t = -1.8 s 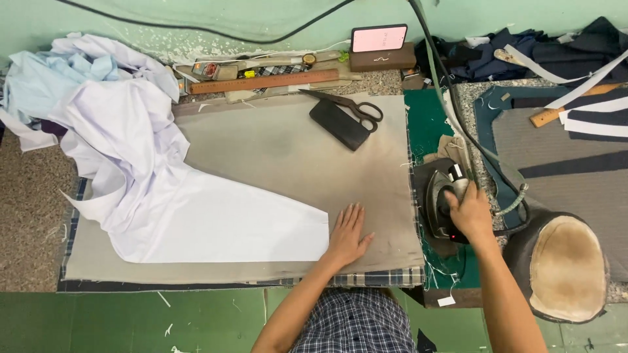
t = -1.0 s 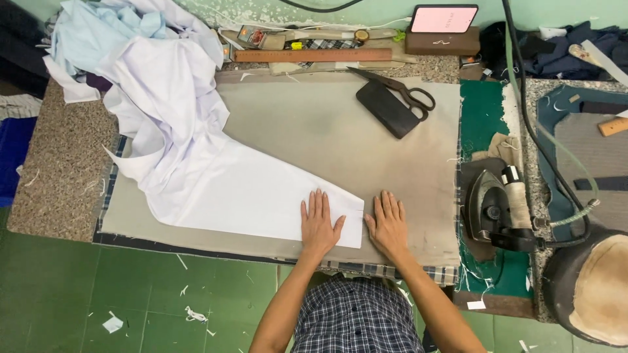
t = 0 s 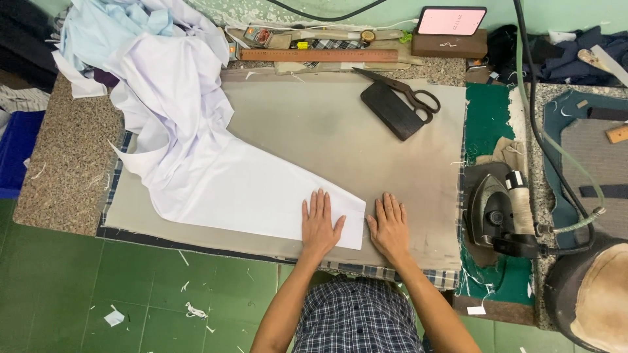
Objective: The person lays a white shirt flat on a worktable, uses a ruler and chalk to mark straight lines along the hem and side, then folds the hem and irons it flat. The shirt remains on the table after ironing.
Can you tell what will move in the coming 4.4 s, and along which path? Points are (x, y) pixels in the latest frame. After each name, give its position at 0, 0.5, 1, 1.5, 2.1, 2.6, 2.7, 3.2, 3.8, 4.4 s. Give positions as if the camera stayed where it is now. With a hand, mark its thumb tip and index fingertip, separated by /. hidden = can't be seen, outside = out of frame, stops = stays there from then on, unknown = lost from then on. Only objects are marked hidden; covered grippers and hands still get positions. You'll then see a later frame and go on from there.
steam iron: (501, 216) (501, 216) (503, 217) (449, 199) (435, 175) (444, 177) stops
white shirt: (201, 141) (201, 141) (201, 141) (201, 141) (201, 141) (205, 156) (203, 154) (197, 152) stops
left hand: (345, 216)/(328, 195) (346, 216)/(329, 194) (342, 217)/(324, 197) (363, 195)/(367, 176) (264, 171)/(250, 152) (151, 212)/(137, 222) (148, 201)/(142, 212) (158, 198)/(154, 208) (183, 194)/(161, 176) (280, 183)/(273, 172)
right hand: (367, 216)/(376, 200) (373, 218)/(381, 202) (503, 202)/(526, 202) (441, 187)/(459, 185) (428, 156)/(444, 156) (320, 224)/(324, 202) (311, 221)/(317, 201) (298, 215)/(311, 197) (370, 179)/(380, 166) (404, 157)/(416, 140)

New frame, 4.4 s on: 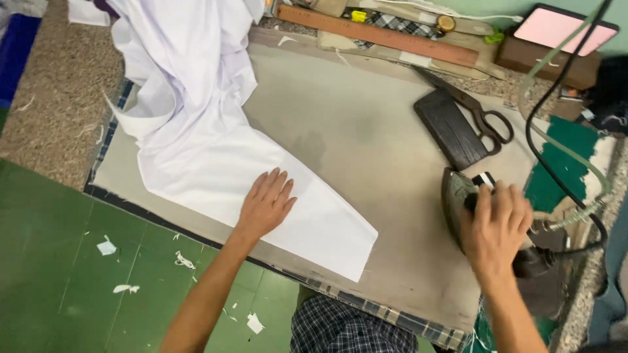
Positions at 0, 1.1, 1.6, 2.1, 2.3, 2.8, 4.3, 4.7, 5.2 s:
steam iron: (486, 221) (486, 221) (486, 221) (486, 221) (482, 219) (470, 259) (491, 227) stops
left hand: (297, 197)/(292, 183) (241, 121)/(231, 104) (351, 228)/(335, 196) (369, 242)/(349, 210) (370, 241)/(350, 210) (368, 242)/(350, 212) (363, 245)/(351, 219) (369, 255)/(359, 227) (367, 257)/(353, 226)
right hand: (456, 207)/(480, 192) (335, 238)/(335, 217) (415, 228)/(416, 216) (466, 220)/(474, 211) (481, 205)/(507, 188) (464, 251)/(489, 241) (382, 244)/(376, 239) (377, 246)/(372, 242) (368, 240)/(374, 218)

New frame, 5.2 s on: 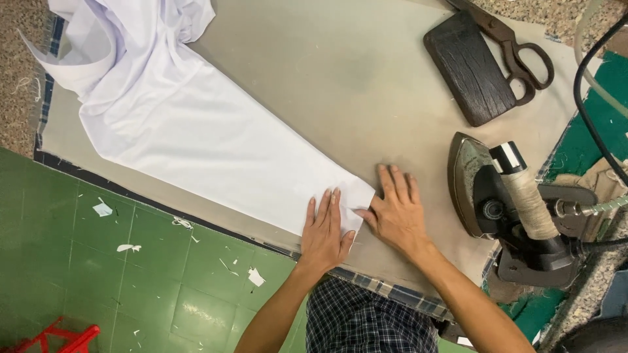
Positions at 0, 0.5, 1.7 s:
left hand: (353, 231)/(337, 197) (363, 225)/(351, 193) (381, 222)/(374, 185)
right hand: (356, 211)/(364, 185) (363, 215)/(375, 194) (447, 182)/(469, 165)

